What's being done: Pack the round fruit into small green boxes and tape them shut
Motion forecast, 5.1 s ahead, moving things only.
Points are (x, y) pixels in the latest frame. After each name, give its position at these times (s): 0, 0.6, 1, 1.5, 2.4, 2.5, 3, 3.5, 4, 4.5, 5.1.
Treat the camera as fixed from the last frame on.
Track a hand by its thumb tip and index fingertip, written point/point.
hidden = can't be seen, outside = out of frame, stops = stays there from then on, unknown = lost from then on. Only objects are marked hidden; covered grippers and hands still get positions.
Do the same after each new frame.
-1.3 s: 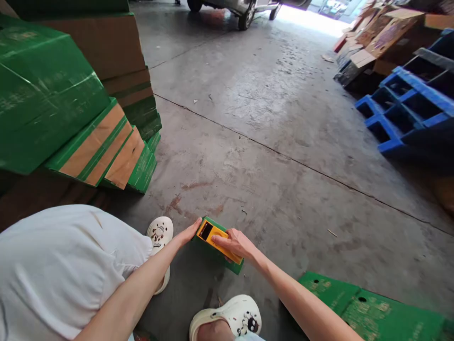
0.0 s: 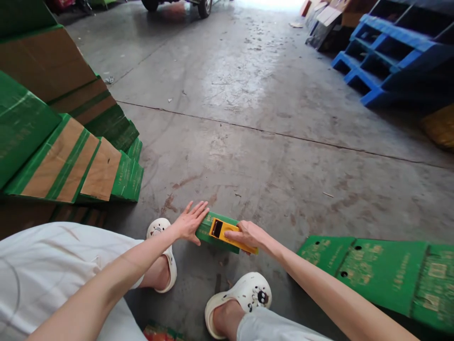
yellow tape dispenser: (231, 235) (233, 241) (244, 248) (247, 251) (280, 268) (284, 269) (286, 275) (282, 274) (278, 274) (259, 254) (236, 263)
left hand: (203, 245)/(212, 211) (208, 242)/(220, 217) (208, 245)/(220, 217) (221, 252)/(231, 224) (227, 259)/(240, 229) (227, 259)/(239, 229) (226, 258)/(238, 230) (228, 259)/(246, 240) (214, 260)/(236, 232) (215, 237)/(209, 219) (222, 243)/(219, 244)
right hand: (224, 234)/(237, 239) (233, 243)/(244, 246) (240, 245)/(251, 250) (243, 251)/(253, 254) (270, 267)/(284, 271) (275, 271)/(287, 273) (277, 273)/(286, 271) unknown

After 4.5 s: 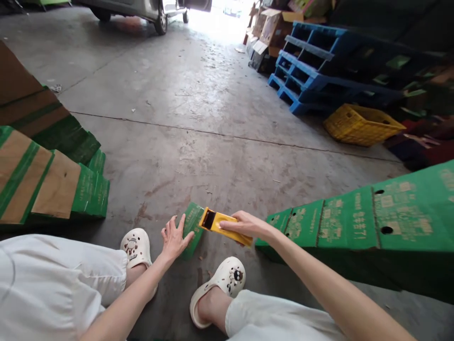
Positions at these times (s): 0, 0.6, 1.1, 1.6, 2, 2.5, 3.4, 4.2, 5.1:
yellow tape dispenser: (224, 226) (209, 239) (233, 247) (226, 243) (224, 242) (219, 241) (219, 240) (202, 229) (205, 233)
small green cardboard box: (189, 230) (188, 227) (188, 227) (188, 227) (188, 227) (188, 227) (190, 229) (184, 217) (179, 218)
left hand: (192, 228)/(185, 214) (196, 228)/(195, 231) (175, 208)/(174, 214) (172, 206)/(173, 210) (176, 210)/(177, 214) (180, 215)/(178, 209) (200, 213)/(200, 198) (182, 233)/(173, 208) (176, 226)/(167, 203)
right hand: (221, 223)/(234, 234) (205, 237)/(216, 245) (227, 247)/(237, 252) (222, 242)/(230, 251) (219, 242)/(229, 248) (213, 240)/(223, 246) (211, 240)/(223, 248) (194, 229)/(205, 235) (200, 232)/(208, 239)

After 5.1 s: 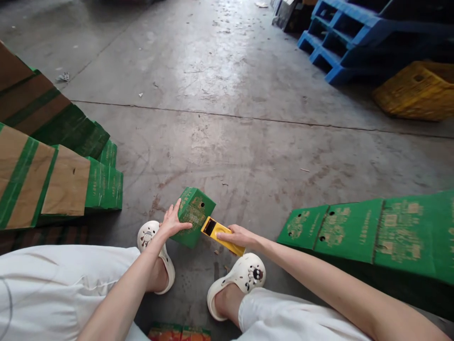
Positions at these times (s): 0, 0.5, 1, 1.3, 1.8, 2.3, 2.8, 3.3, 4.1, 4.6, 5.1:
yellow tape dispenser: (222, 236) (217, 231) (212, 230) (225, 243) (222, 241) (234, 254) (235, 252) (252, 270) (243, 265) (213, 230) (199, 217)
small green cardboard box: (193, 217) (190, 216) (187, 215) (189, 216) (186, 215) (186, 215) (187, 214) (188, 215) (188, 216) (182, 203) (179, 194)
left hand: (190, 224)/(180, 200) (196, 206)/(182, 191) (184, 206)/(176, 201) (185, 207)/(177, 200) (196, 230)/(194, 211) (191, 232)/(190, 210) (191, 233)/(195, 212) (191, 234)/(194, 210) (192, 235)/(189, 209) (173, 208)/(170, 191) (176, 212)/(174, 185)
right hand: (216, 235)/(225, 242) (211, 231)/(221, 237) (206, 229)/(214, 235) (220, 241)/(224, 251) (213, 237)/(225, 248) (224, 250)/(238, 265) (233, 254)/(237, 260) (251, 268)/(256, 281) (234, 261)/(245, 274) (206, 228)/(216, 239) (195, 217)/(203, 225)

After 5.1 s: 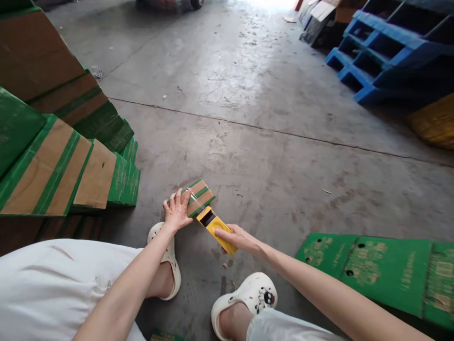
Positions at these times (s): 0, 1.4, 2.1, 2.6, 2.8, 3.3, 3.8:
yellow tape dispenser: (216, 229) (255, 256) (240, 250) (224, 239) (223, 239) (232, 250) hidden
small green cardboard box: (194, 201) hidden (207, 226) (199, 217) stops
right hand: (214, 230)/(219, 239) (255, 255)/(263, 266) (241, 253)/(248, 264) (221, 237)/(230, 249) (219, 236)/(227, 249) (228, 245)/(236, 259) unknown

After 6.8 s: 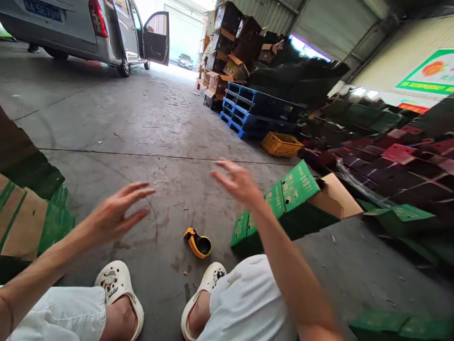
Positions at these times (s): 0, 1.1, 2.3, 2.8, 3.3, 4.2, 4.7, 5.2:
small green cardboard box with fruit: (311, 194) (265, 168) (163, 237) (165, 236) stops
left hand: (147, 209)/(153, 193) (189, 178)/(185, 177) (116, 204)/(123, 194) (159, 229)/(153, 213) (160, 233)/(149, 213) (156, 240)/(164, 230) (161, 236)/(161, 237) (155, 244)/(164, 235)
right hand: (215, 171)/(216, 163) (268, 163)/(264, 172) (188, 233)/(185, 231) (173, 237)/(190, 224) (178, 230)/(183, 236) (169, 244)/(170, 229) (180, 236)/(176, 222) (181, 236)/(173, 223)

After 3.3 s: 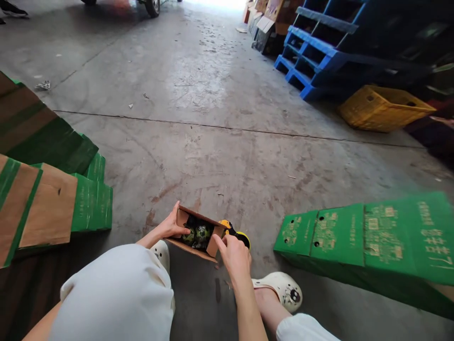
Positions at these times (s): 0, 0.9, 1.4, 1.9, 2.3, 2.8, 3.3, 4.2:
left hand: (190, 231)/(179, 200) (186, 236)/(194, 226) (191, 232)/(191, 233) (184, 240)/(195, 231) (186, 244)/(189, 232) (182, 241)/(189, 232) (175, 240)/(187, 231) (186, 244)/(188, 233)
right hand: (212, 234)/(217, 241) (200, 247)/(202, 226) (214, 245)/(209, 223) (215, 244)/(205, 223) (207, 240)/(195, 225) (211, 249)/(205, 236) (199, 248)/(197, 237) (210, 242)/(206, 240)

